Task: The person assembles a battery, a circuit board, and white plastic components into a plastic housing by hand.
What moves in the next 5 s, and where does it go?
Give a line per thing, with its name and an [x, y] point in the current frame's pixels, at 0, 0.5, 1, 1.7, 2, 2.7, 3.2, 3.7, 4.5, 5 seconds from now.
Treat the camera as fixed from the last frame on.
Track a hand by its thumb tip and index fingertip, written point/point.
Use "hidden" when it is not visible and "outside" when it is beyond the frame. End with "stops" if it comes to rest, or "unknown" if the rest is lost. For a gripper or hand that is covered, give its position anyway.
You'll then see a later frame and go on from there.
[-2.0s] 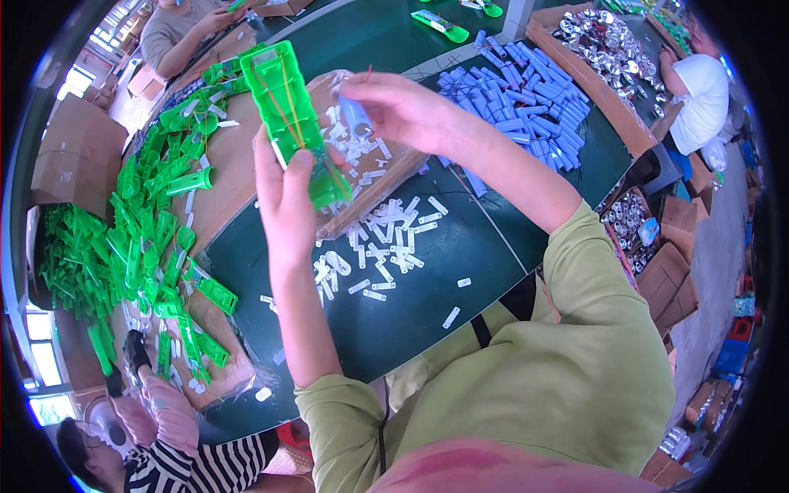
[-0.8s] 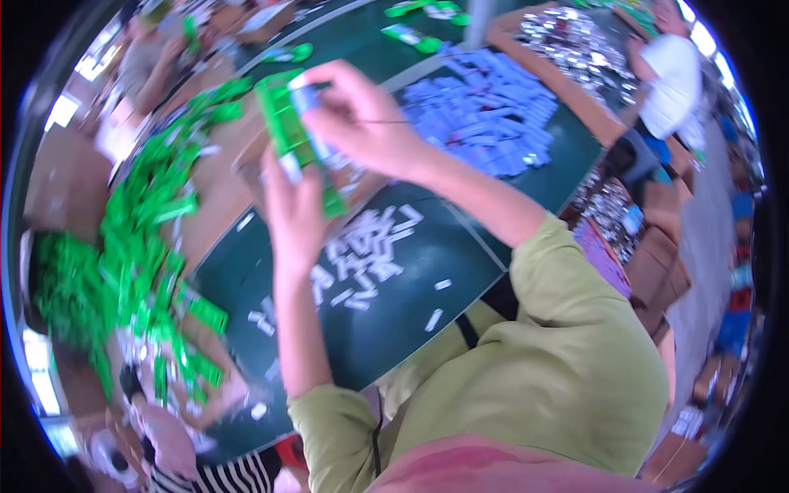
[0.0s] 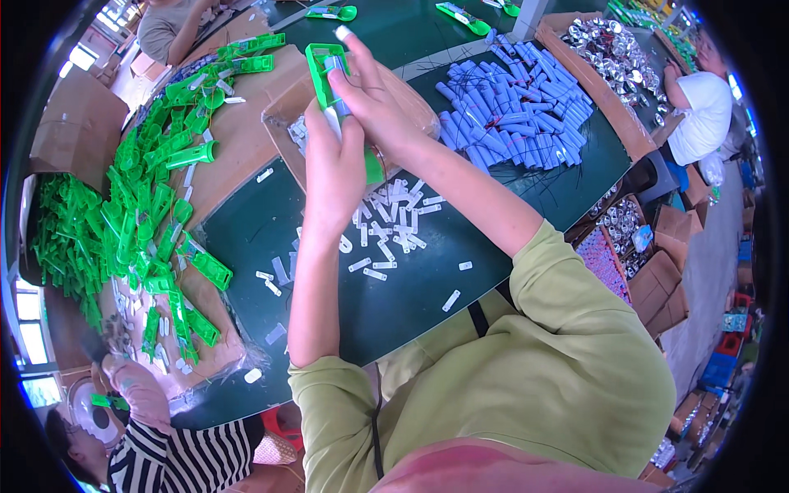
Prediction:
green plastic housing: [339, 108] [138, 208] [163, 169] [314, 101] [307, 101] [317, 98] [333, 113] [337, 104] [435, 36] [424, 26]
blue cylindrical battery: [338, 84] [97, 197] [132, 148] [311, 74] [303, 74] [320, 77] [335, 87] [337, 82] [433, 31] [423, 23]
small white plastic strip: hidden hidden [342, 95] [338, 62] [340, 51] [307, 25] [317, 44] [317, 46] hidden hidden
green plastic housing: [207, 265] [207, 265] [207, 265] [207, 265] [207, 265] [207, 265] [207, 265] [207, 265] [197, 240] [201, 107]
left hand: [351, 115]/[343, 95] [120, 208]/[129, 179] [150, 167]/[158, 144] [319, 114]/[314, 80] [311, 113]/[310, 83] [325, 117]/[312, 84] [336, 127]/[332, 98] [341, 117]/[335, 100] [207, 262]/[191, 238] [262, 129]/[216, 123]
right hand: [330, 77]/[342, 38] [366, 100]/[359, 97] [353, 102]/[356, 99] [351, 70]/[335, 45] [346, 59]/[337, 35] [326, 25]/[334, 19] [329, 43]/[333, 36] [332, 79]/[322, 39] [422, 14]/[432, 12] [271, 112]/[235, 39]

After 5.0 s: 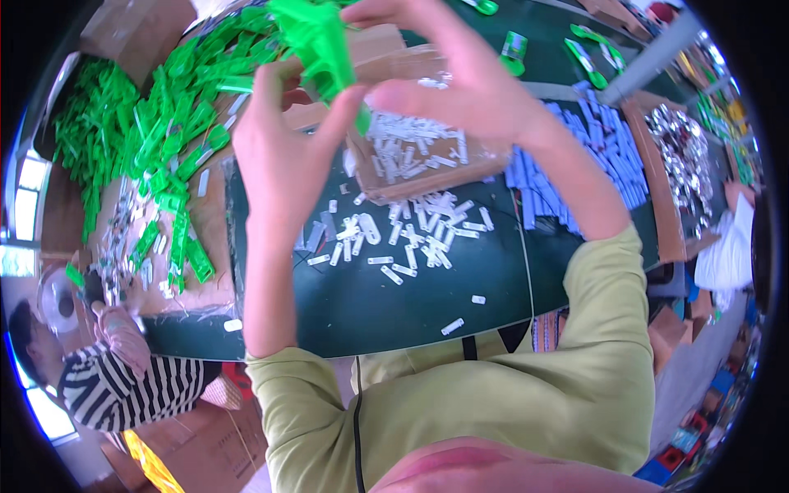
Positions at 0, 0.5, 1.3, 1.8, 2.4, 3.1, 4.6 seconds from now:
green plastic housing: [318, 52] [564, 130] [328, 33] [532, 87] [582, 144] [483, 67] [485, 77]
white wired plug module: hidden [473, 259] [553, 18] [504, 59] [481, 66] hidden hidden
left hand: [352, 95]/[302, 67] [361, 86]/[410, 56] [280, 64]/[312, 46] [425, 118]/[423, 80] [445, 143]/[444, 119] [380, 93]/[392, 62] [390, 86]/[383, 50]
right hand: [383, 88]/outside [480, 94]/[402, 70] [561, 85]/[498, 21] [523, 42]/[492, 67] [565, 36]/[485, 26] [487, 57]/[462, 57] [410, 89]/[421, 91]

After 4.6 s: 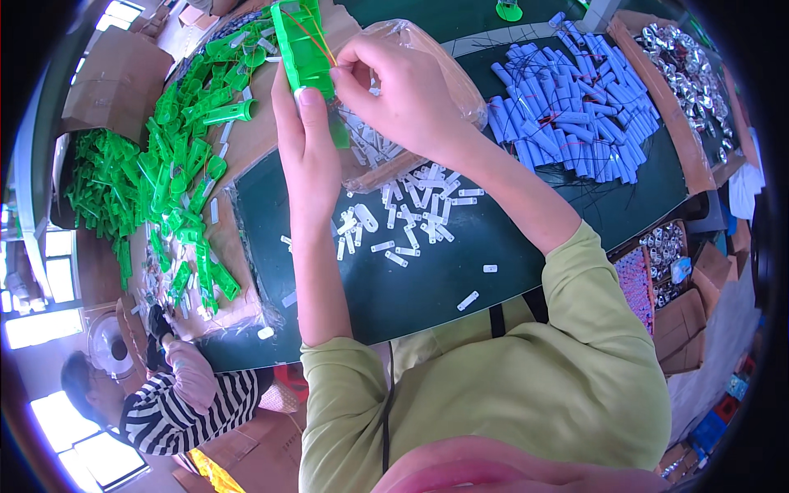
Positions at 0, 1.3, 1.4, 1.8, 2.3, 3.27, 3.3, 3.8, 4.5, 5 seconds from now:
green plastic housing: [308, 62] [276, 69] [270, 72] [289, 76] [302, 82] [269, 89] [269, 88] [281, 80] [299, 76] [362, 78]
blue cylindrical battery: hidden hidden hidden hidden hidden hidden hidden [529, 40] [543, 6] [388, 70]
left hand: [304, 89]/[298, 56] [286, 103]/[289, 80] [287, 104]/[285, 80] [288, 105]/[286, 68] [312, 100]/[305, 74] [271, 110]/[271, 85] [271, 110]/[272, 84] [283, 106]/[282, 74] [304, 105]/[301, 66] [373, 106]/[361, 63]
right hand: [331, 82]/[346, 79] [314, 136]/[313, 121] [314, 134]/[313, 122] [318, 111]/[328, 101] [330, 123]/[339, 118] [528, 49]/[544, 52] [531, 50]/[546, 53] [528, 45]/[527, 37] [536, 14]/[539, 7] [380, 27]/[381, 15]

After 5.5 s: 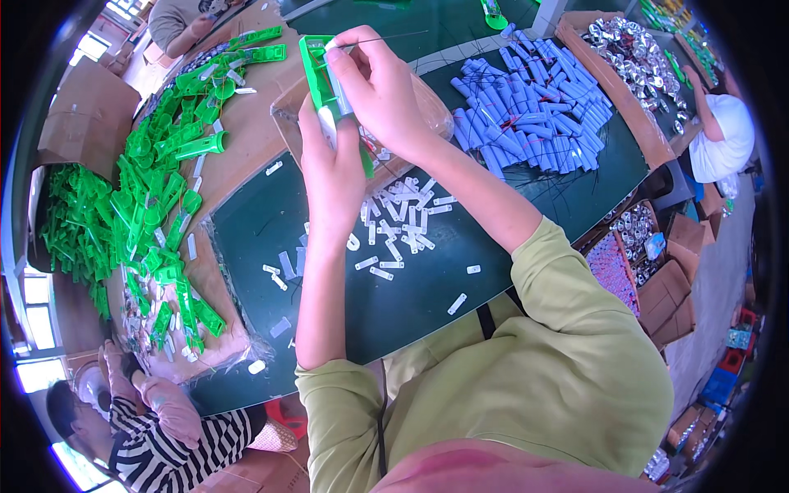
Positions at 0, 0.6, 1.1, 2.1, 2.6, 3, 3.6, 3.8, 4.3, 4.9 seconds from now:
green plastic housing: [330, 101] [312, 107] [157, 188] [181, 178] [184, 180] [191, 179] [257, 108] [320, 95] [331, 107] [344, 112]
blue cylindrical battery: [341, 89] [304, 77] [123, 172] [149, 155] [152, 154] [161, 155] [255, 85] [325, 86] [339, 94] [348, 97]
small white plastic strip: hidden hidden hidden hidden hidden hidden [327, 44] [338, 12] [345, 30] [345, 35]
left hand: [347, 118]/[326, 86] [306, 113]/[312, 98] [143, 191]/[152, 167] [158, 172]/[173, 151] [161, 166]/[172, 145] [166, 163]/[179, 142] [251, 139]/[247, 102] [317, 135]/[300, 89] [334, 135]/[320, 91] [344, 134]/[341, 97]
right hand: [332, 57]/[335, 52] [326, 38]/[323, 20] [375, 115]/[375, 111] [354, 161]/[344, 158] [361, 164]/[354, 158] [359, 155]/[350, 153] [335, 52]/[304, 14] [355, 11]/outside [365, 37]/[344, 6] [364, 37]/[352, 15]

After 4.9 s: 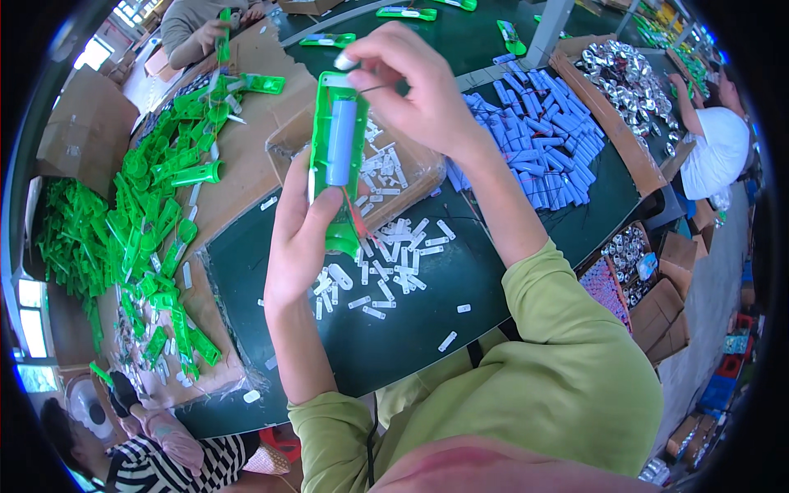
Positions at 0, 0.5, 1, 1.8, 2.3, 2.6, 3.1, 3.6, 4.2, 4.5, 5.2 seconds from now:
green plastic housing: [338, 158] [352, 128] [444, 51] stops
blue cylindrical battery: [341, 142] [303, 128] [430, 42] [445, 47] stops
small white plastic strip: [339, 81] [303, 85] hidden hidden hidden hidden hidden hidden hidden hidden hidden
green plastic housing: [179, 246] [179, 246] [184, 246] [199, 251] [155, 226] [161, 173] [229, 138] [306, 130] [359, 142] [352, 150] [303, 139]
white wired plug module: hidden hidden hidden hidden [312, 286] [320, 221] [342, 107] [345, 92] [376, 86] [381, 98] [301, 65]
left hand: [336, 187]/[334, 145] [325, 163]/[303, 140] [182, 269]/[169, 249] [190, 286]/[144, 246] [147, 258]/[179, 189] [162, 204]/[180, 157] [215, 176]/[249, 145] [305, 173]/[308, 161] [343, 184]/[338, 180] [319, 181]/[344, 188] [260, 170]/[311, 157]
right hand: [359, 84]/[347, 60] [331, 90]/[327, 73] [421, 31]/[422, 28] [250, 257]/[215, 214] [264, 288]/[239, 226] [333, 173]/[308, 155] [343, 73]/[318, 77] [347, 53]/[319, 58] [384, 30]/[335, 66] [360, 56]/[338, 90] [355, 52]/[290, 78]

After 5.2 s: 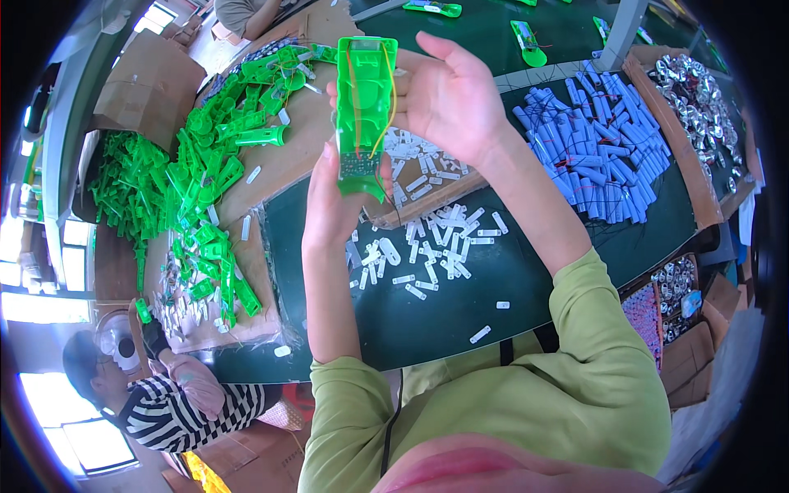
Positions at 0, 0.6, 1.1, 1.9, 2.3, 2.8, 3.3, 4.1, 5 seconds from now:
green plastic housing: [365, 117] [348, 122] [336, 102] [339, 113] [329, 122] [324, 121] [321, 119] [322, 113] [315, 111]
white wired plug module: [365, 46] [343, 50] hidden hidden hidden hidden hidden hidden hidden
left hand: [320, 143]/[373, 135] [305, 152]/[347, 117] [325, 138]/[318, 102] [330, 135]/[327, 105] [327, 135]/[323, 110] [328, 135]/[332, 117] [333, 142]/[332, 117] [331, 141]/[330, 112] [327, 139]/[323, 105]
right hand: [418, 37]/[353, 57] [424, 32]/[379, 47] [346, 131]/[367, 108] [354, 127]/[359, 131] [349, 151]/[362, 145] [346, 154]/[354, 154] [348, 161]/[355, 159] [508, 98]/[512, 91] [519, 112]/[516, 101]

